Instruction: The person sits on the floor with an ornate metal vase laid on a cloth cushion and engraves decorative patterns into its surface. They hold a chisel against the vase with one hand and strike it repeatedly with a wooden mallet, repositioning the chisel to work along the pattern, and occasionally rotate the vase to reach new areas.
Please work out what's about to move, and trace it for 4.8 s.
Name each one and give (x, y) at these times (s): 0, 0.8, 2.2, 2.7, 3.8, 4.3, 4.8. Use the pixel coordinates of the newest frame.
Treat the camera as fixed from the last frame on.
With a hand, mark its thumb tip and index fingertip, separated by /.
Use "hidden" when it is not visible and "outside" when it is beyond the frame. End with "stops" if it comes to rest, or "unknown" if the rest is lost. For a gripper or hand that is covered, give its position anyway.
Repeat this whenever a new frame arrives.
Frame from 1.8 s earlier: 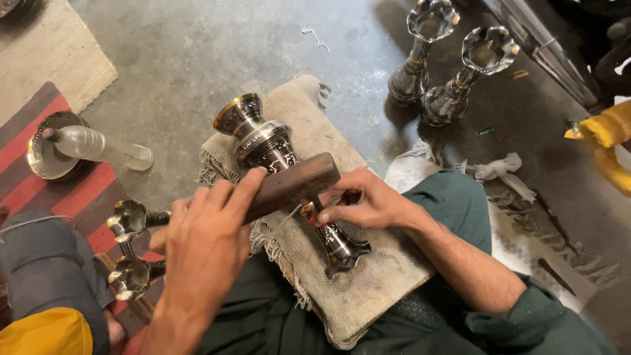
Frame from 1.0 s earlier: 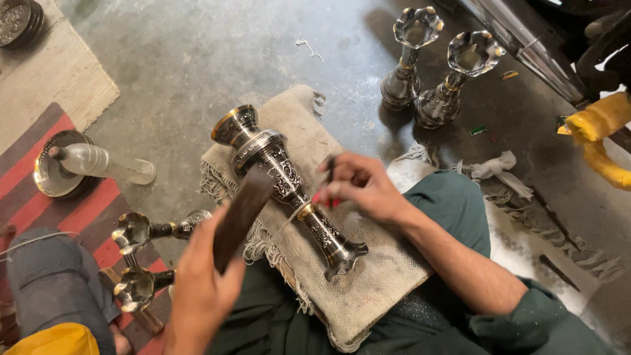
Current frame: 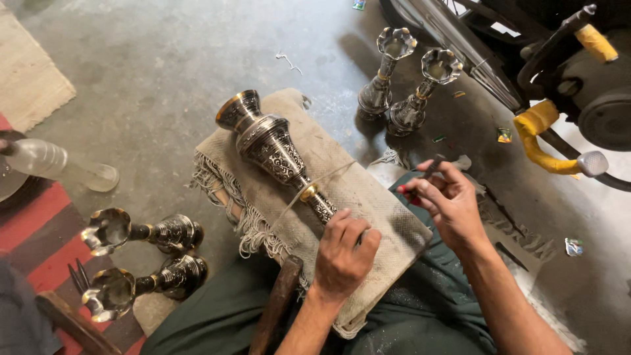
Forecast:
dark wooden mallet: (277, 304) (254, 283) (248, 198) (250, 186) (265, 200) (255, 201) (226, 201)
small metal chisel: (425, 177) (332, 209) (330, 205) (329, 205) (325, 211) (317, 209) (316, 214)
left hand: (375, 233)/(375, 229) (287, 309)/(269, 286) (262, 219)/(252, 165) (258, 226)/(258, 172) (248, 229)/(255, 172) (230, 232)/(242, 178) (256, 231)/(229, 201)
right hand: (421, 183)/(419, 168) (339, 219)/(326, 195) (335, 215)/(323, 191) (335, 217)/(324, 194) (330, 220)/(321, 205) (324, 223)/(312, 201) (322, 226)/(308, 198)

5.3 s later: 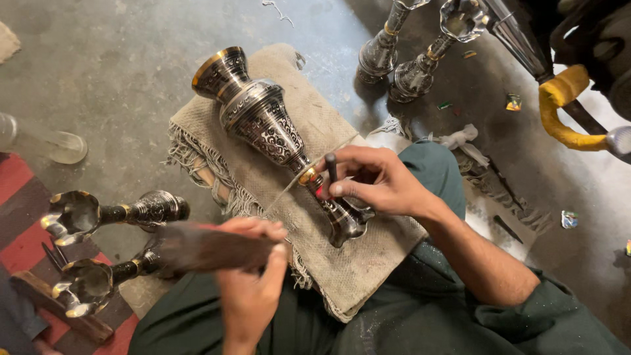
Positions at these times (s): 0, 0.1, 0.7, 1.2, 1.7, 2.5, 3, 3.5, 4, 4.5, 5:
dark wooden mallet: (219, 248) (237, 235) (268, 172) (252, 167) (255, 153) (217, 234) (259, 336) (259, 336) (262, 294) (264, 264) (220, 174)
small metal chisel: (332, 175) (331, 178) (317, 185) (313, 181) (315, 181) (362, 152) (388, 174) (419, 202) (331, 154) (322, 164) (318, 160)
engraved black metal vase: (277, 140) (277, 140) (277, 140) (277, 140) (277, 140) (277, 140) (277, 140) (279, 137) (259, 139) stops
left hand: (281, 245)/(259, 218) (279, 245)/(260, 219) (234, 206)/(235, 133) (222, 200)/(240, 131) (233, 198)/(238, 127) (221, 271)/(198, 229) (328, 260)/(322, 233) (388, 209)/(383, 201) (316, 261)/(316, 247) (288, 284)/(264, 250) (245, 207)/(209, 136)
right hand: (335, 190)/(321, 165) (335, 194)/(320, 168) (321, 205)/(311, 183) (319, 201)/(306, 174) (320, 199)/(307, 174) (351, 170)/(348, 158) (424, 306)/(421, 301) (419, 217)/(416, 205) (330, 171)/(321, 144) (325, 179)/(314, 152) (323, 173)/(312, 150)

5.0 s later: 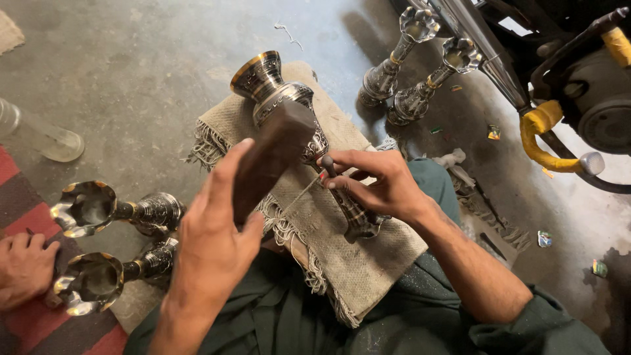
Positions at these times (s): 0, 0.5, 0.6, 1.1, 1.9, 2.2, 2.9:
dark wooden mallet: (264, 166) (254, 173) (258, 159) (254, 168) (258, 166) (255, 166) (274, 146)
small metal chisel: (329, 170) (329, 171) (328, 169) (325, 170) (326, 172) (339, 161) (331, 176)
left hand: (262, 209)/(243, 134) (225, 201)/(241, 140) (250, 207)/(232, 132) (221, 201)/(235, 142) (225, 193)/(246, 126) (226, 214)/(228, 148) (264, 198)/(245, 123)

